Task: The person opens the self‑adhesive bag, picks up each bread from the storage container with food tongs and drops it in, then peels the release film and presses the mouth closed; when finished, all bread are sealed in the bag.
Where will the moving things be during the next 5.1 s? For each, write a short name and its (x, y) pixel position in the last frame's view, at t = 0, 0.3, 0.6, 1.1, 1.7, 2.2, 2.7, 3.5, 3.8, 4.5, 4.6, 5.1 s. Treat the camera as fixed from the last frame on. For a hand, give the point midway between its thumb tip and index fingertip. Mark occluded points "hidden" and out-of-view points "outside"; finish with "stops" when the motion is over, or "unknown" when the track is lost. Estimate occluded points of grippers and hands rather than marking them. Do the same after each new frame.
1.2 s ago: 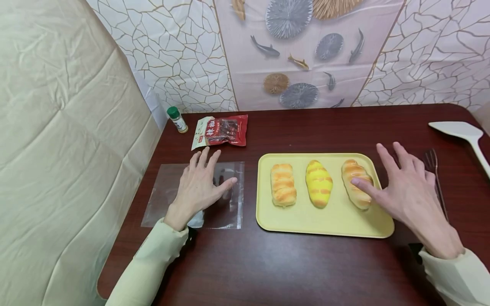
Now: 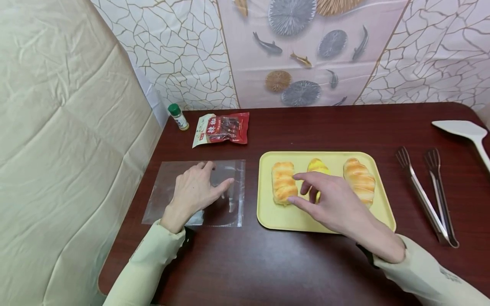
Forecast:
left hand: (228, 175) (228, 181) (228, 185) (229, 192) (232, 198) (234, 196) (234, 194) (223, 192) (222, 191) (227, 188) (226, 190) (221, 191)
right hand: (294, 190) (266, 202) (248, 207) (248, 211) (248, 214) (248, 213) (247, 215) (245, 213) (240, 210) (235, 215) stops

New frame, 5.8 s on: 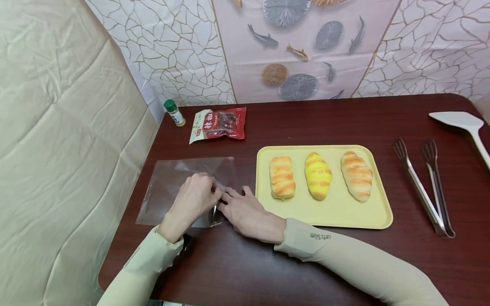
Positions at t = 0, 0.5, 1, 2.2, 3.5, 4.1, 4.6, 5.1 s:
left hand: (218, 193) (214, 180) (214, 193) (217, 187) stops
right hand: (230, 208) (226, 208) (228, 207) (252, 204) (432, 188) (432, 191) (433, 196) unknown

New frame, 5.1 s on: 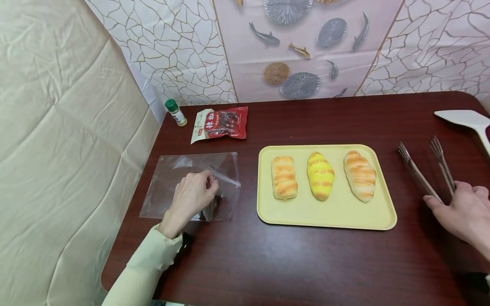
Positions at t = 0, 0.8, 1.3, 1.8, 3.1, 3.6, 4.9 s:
metal food tongs: (427, 188) (416, 192) (372, 205) (327, 218) (318, 212) (322, 208) (283, 201)
rectangular orange-striped bread: (285, 178) (285, 178) (285, 178) (285, 178) (285, 176) (283, 175) (239, 178)

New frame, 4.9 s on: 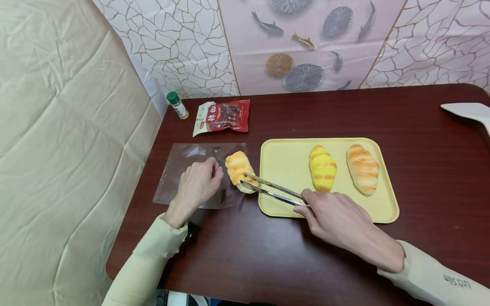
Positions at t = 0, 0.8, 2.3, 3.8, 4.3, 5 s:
metal food tongs: (285, 195) (267, 187) (262, 188) (250, 180) (244, 178) (249, 181)
rectangular orange-striped bread: (241, 172) (227, 172) (222, 175) (211, 165) (202, 162) (209, 167)
left hand: (223, 172) (224, 171) (221, 172) (223, 168) (225, 169) (221, 158)
right hand: (308, 209) (286, 198) (278, 199) (265, 189) stops

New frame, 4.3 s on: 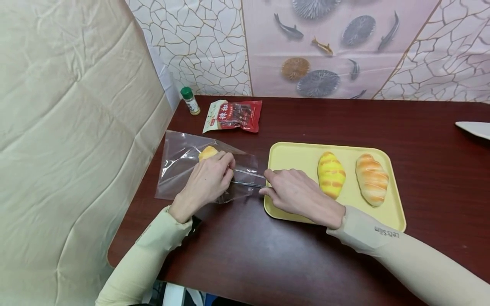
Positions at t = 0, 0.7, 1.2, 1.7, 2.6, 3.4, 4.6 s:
metal food tongs: (253, 178) (258, 182) (257, 181) (255, 183) (257, 182) (264, 185) (261, 183)
rectangular orange-striped bread: (213, 159) (220, 164) (220, 164) (214, 166) (219, 165) (230, 169) (217, 164)
left hand: (236, 168) (232, 156) (233, 158) (237, 159) (236, 158) (235, 153) (239, 157)
right hand: (272, 189) (275, 191) (275, 190) (272, 191) (273, 191) (281, 195) (277, 193)

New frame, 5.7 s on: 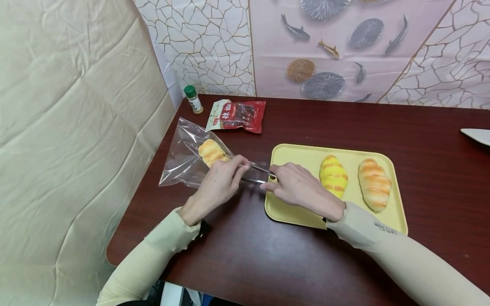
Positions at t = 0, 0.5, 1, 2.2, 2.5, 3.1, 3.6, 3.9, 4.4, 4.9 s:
clear plastic bag: (211, 160) (210, 167) (212, 170) stops
metal food tongs: (258, 175) (253, 175) (250, 176) (279, 186) (297, 194) (348, 214) (378, 227) (373, 230) (371, 225) (371, 223)
rectangular orange-striped bread: (214, 156) (205, 157) (205, 160) (207, 156) stops
left hand: (252, 165) (249, 162) (248, 163) (239, 159) (240, 160) (241, 161) (239, 169) stops
right hand: (272, 185) (266, 184) (261, 184) (294, 199) (314, 211) (361, 238) (389, 249) (383, 249) (383, 244) (385, 245)

